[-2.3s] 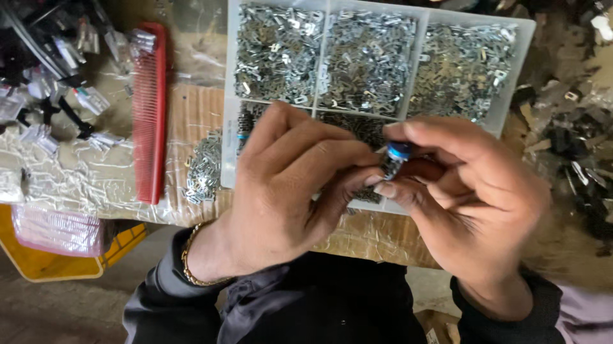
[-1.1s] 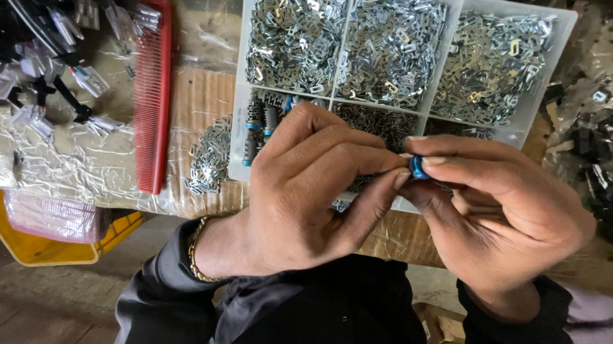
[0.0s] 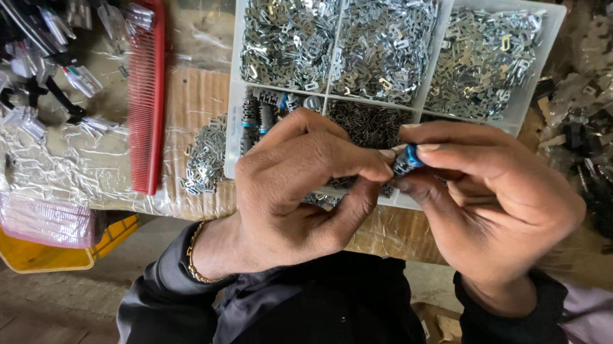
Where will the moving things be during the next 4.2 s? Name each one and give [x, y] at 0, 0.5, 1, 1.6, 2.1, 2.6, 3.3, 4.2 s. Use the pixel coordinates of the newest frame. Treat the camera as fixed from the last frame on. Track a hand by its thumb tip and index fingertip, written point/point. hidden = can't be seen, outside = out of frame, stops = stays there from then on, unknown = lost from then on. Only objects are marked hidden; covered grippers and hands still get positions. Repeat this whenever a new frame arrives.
grey lock cylinder with blue cap: [407, 160] [424, 141] [408, 158] [410, 160] [409, 163] [401, 166] [408, 166] [422, 145]
left hand: [374, 181]/[379, 172] [381, 151]/[376, 139] [389, 166]/[383, 153] [392, 170]/[390, 153] [386, 171]/[394, 154] [383, 172]/[383, 157] [387, 179]/[388, 161] [377, 161]/[382, 151]
right hand: [416, 168]/[431, 146] [419, 154]/[443, 114] [417, 164]/[427, 143] [406, 171]/[426, 144] [405, 170]/[425, 147] [405, 167]/[416, 154] [404, 171]/[424, 152] [426, 162]/[447, 126]

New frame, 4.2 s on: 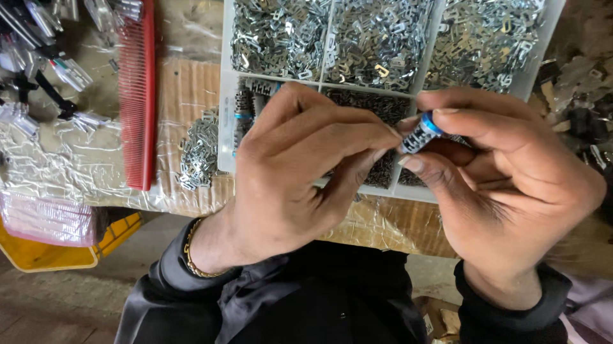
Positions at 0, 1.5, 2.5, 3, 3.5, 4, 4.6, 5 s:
grey lock cylinder with blue cap: [420, 134] [521, 253] [419, 263] [520, 255] [419, 283] [314, 283] [331, 260] [354, 266]
left hand: [375, 150]/[379, 140] outside [288, 255]/[295, 251] [411, 250]/[441, 236] [207, 233]/[200, 234] [242, 207]/[215, 164] [221, 227]/[220, 217] [258, 235]/[259, 232]
right hand: [424, 151]/[446, 113] [503, 259]/[544, 231] [415, 280]/[437, 260] [504, 269]/[559, 254] [410, 301]/[442, 271] [313, 296]/[318, 261] [331, 277]/[339, 242] [350, 281]/[360, 246]

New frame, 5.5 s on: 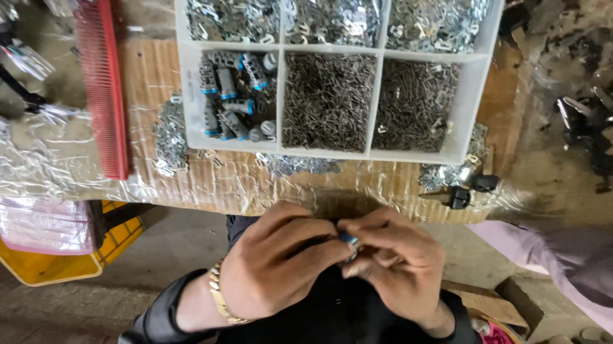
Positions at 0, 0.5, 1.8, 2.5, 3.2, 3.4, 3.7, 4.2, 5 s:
grey lock cylinder with blue cap: [350, 246] [371, 254] [317, 281] [373, 259] [376, 261] [365, 260] [343, 248] [355, 247] [365, 276]
left hand: [321, 261]/[327, 249] [312, 214]/[317, 173] [316, 282]/[317, 262] [289, 211]/[299, 205] [294, 220]/[308, 201] [299, 222]/[303, 214] [327, 255]/[324, 252] [336, 269]/[344, 256] [365, 292]/[373, 270]
right hand: [349, 264]/[351, 236] [366, 267]/[379, 233] [326, 292]/[322, 266] [369, 273]/[381, 243] [369, 270]/[381, 241] [361, 271]/[370, 240] [344, 266]/[351, 232] [359, 267]/[357, 235] [367, 294]/[361, 265]

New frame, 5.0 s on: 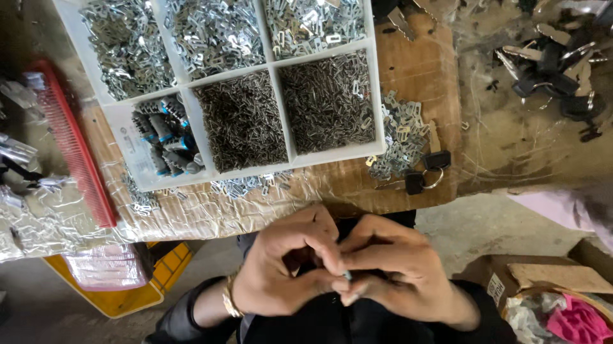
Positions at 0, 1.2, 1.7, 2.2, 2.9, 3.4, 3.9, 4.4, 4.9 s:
grey lock cylinder with blue cap: [346, 275] [362, 251] [326, 250] [311, 251] [357, 254] [325, 254] [404, 248] [391, 251] [328, 238]
left hand: [344, 292]/[345, 269] [326, 266]/[325, 261] [315, 273]/[305, 262] [299, 271]/[288, 263] [281, 235]/[283, 223] [311, 277]/[302, 262] [367, 232]/[364, 198] [318, 237]/[323, 223] [269, 248]/[255, 250]
right hand: [356, 293]/[345, 264] [364, 270]/[369, 234] [338, 263]/[337, 235] [323, 269]/[325, 240] [355, 271]/[358, 233] [331, 269]/[332, 238] [404, 271]/[408, 232] [391, 268]/[397, 231] [323, 256]/[326, 223]

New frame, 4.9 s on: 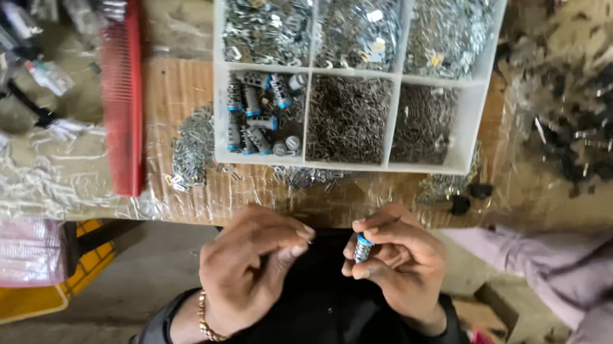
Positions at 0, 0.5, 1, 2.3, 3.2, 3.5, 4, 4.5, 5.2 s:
grey lock cylinder with blue cap: [363, 247] [345, 251] [424, 276] [350, 280] hidden hidden hidden hidden hidden
grey lock cylinder with blue cap: hidden hidden hidden hidden hidden hidden hidden [255, 102] [387, 106]
left hand: [313, 248]/[313, 247] [331, 270]/[330, 263] [356, 249]/[373, 222] [326, 295]/[317, 287] [262, 127]/[264, 90] [259, 127]/[254, 99] [252, 135]/[260, 117] [271, 120]/[266, 68] [353, 118]/[348, 105]
right hand: [354, 265]/[364, 233] [350, 267]/[351, 244] [440, 289]/[428, 263] [352, 276]/[354, 268] [390, 194]/[398, 153] [404, 134]/[402, 117] [414, 102]/[412, 84] [365, 136]/[349, 113] [397, 119]/[398, 91]

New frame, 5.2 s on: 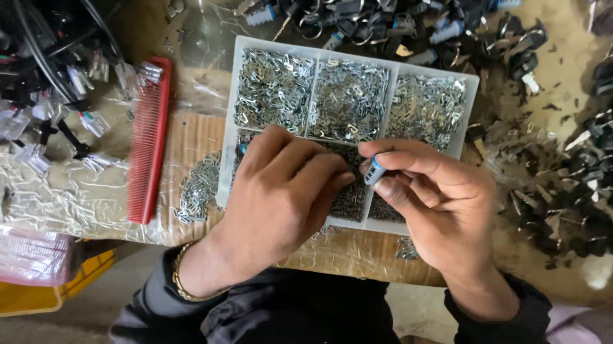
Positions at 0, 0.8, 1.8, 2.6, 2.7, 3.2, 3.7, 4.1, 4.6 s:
grey lock cylinder with blue cap: [374, 170] [393, 175] [382, 180] [377, 190] [375, 190] [383, 178] [370, 190] [385, 172] [367, 195]
left hand: [342, 179]/[338, 168] [347, 184]/[339, 174] [351, 175]/[344, 163] [357, 201]/[345, 190] [364, 202]/[348, 192] [358, 186]/[349, 175] [359, 203]/[351, 193] [353, 183]/[345, 175] [349, 198]/[343, 186]
right hand: [384, 182]/[385, 159] [378, 189]/[401, 162] [377, 189]/[394, 160] [379, 201]/[393, 183] [376, 199]/[389, 185] [380, 189]/[398, 152] [377, 189]/[385, 174] [381, 185]/[397, 157] [369, 205]/[381, 184]

